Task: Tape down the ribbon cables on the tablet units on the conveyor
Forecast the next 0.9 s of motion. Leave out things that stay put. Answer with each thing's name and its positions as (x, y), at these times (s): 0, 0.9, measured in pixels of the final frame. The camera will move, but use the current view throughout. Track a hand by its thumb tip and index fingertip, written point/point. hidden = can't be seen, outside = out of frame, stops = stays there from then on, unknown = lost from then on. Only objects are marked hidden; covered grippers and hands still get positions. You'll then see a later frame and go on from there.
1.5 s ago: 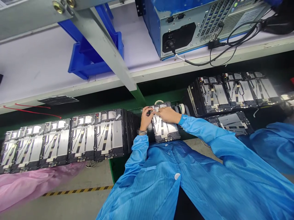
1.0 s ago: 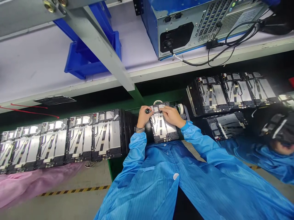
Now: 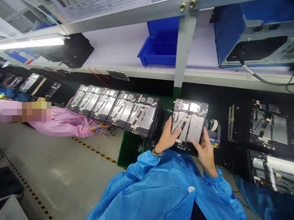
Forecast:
open tablet unit with silver battery: (188, 124) (167, 122)
left hand: (180, 129)/(173, 115) (152, 123)/(154, 114)
right hand: (192, 140)/(204, 126) (176, 135)/(183, 119)

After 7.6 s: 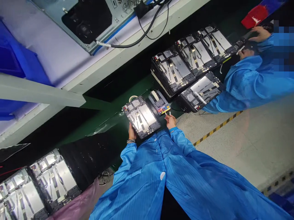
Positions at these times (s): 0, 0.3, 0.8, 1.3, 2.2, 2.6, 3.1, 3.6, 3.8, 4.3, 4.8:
small strip of tape: (170, 114) (169, 105) (135, 85) (134, 89) (136, 83) (141, 92) (122, 105) (121, 108) (123, 108) (125, 115) (125, 115)
right hand: (167, 114)/(171, 115) (165, 113)/(170, 107) (142, 101)/(135, 87) (143, 101)/(137, 91) (143, 103)/(138, 86) (142, 101)/(143, 95) (132, 110)/(123, 106) (130, 110)/(120, 107) (129, 111)/(122, 106) (129, 118)/(127, 114) (130, 117)/(128, 114)

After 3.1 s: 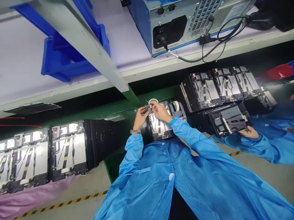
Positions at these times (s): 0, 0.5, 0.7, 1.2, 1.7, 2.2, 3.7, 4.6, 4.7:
small strip of tape: (149, 103) (147, 105) (149, 105) (151, 112) stops
right hand: (155, 110)/(149, 104) (153, 109)/(146, 104) (153, 110)/(149, 104) (154, 117)/(152, 112) (154, 116)/(152, 112) (155, 115)/(152, 112) (152, 115)/(151, 110) (155, 115)/(152, 112) (155, 114)/(152, 112)

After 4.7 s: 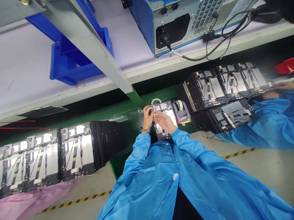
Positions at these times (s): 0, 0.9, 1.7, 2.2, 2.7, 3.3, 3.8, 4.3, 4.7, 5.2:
open tablet unit with silver battery: (164, 121) (165, 121) (165, 121) (166, 121) (155, 124) (132, 130) (133, 129) (134, 130) (131, 128) (131, 128)
open tablet unit with silver battery: hidden hidden hidden hidden (173, 120) (173, 120) (173, 120) (173, 120) (173, 120) (167, 123)
small strip of tape: hidden hidden hidden hidden hidden hidden (184, 124) (186, 126) (189, 108) (169, 92)
left hand: (154, 111)/(154, 109) (154, 112)/(154, 109) (155, 110)/(154, 109) (152, 108)/(149, 105) (143, 131)/(139, 124) (130, 132)/(124, 131) (128, 123)/(124, 126) (133, 119)/(129, 120) (157, 108)/(151, 103) (167, 108)/(164, 103)
right hand: (159, 114)/(156, 112) (161, 113)/(156, 112) (164, 111)/(158, 109) (177, 114)/(174, 109) (166, 133)/(165, 122) (183, 123)/(184, 125) (183, 125)/(185, 125) (184, 127)/(187, 127) (182, 116)/(189, 111) (169, 106)/(171, 93)

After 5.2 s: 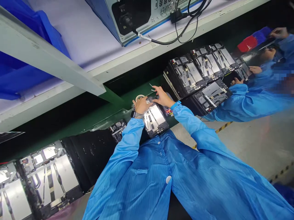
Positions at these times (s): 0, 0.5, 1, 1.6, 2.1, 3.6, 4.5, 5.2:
open tablet unit with silver battery: (153, 118) (152, 114) (152, 116) (152, 118) (152, 118) (149, 121) (146, 120) (144, 121)
small strip of tape: (151, 86) (145, 84) (144, 92) (144, 92) (141, 90) (133, 107) (138, 113) (137, 113)
left hand: (152, 102)/(148, 98) (153, 104)/(148, 98) (152, 104)/(148, 99) (151, 104)/(148, 99) (152, 104)/(148, 98) (139, 111)/(133, 106) (138, 111)/(133, 106) (138, 112)/(136, 107)
right hand: (154, 100)/(152, 86) (153, 99)/(148, 83) (153, 103)/(145, 94) (152, 103)/(145, 94) (152, 104)/(144, 90) (140, 108)/(131, 107) (142, 116)/(139, 113) (141, 112)/(139, 112)

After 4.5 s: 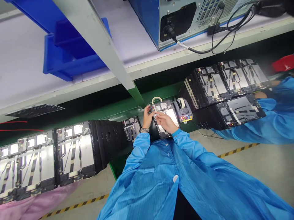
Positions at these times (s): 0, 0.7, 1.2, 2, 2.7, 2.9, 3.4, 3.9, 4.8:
open tablet unit with silver battery: (165, 120) (165, 120) (166, 120) (166, 120) (166, 120) (166, 120) (166, 120) (165, 120) (134, 133)
left hand: (154, 112)/(150, 105) (154, 112)/(153, 107) (155, 112)/(154, 108) (154, 112)/(155, 110) (154, 111)/(155, 109) (154, 110)/(155, 109) (155, 111)/(155, 107) (156, 118)/(151, 113) (124, 129)/(127, 133)
right hand: (158, 116)/(156, 113) (158, 113)/(156, 112) (159, 112)/(156, 112) (160, 111)/(156, 111) (161, 114)/(156, 111) (162, 114)/(157, 111) (175, 112)/(172, 108) (175, 120)/(174, 116) (167, 130)/(164, 126)

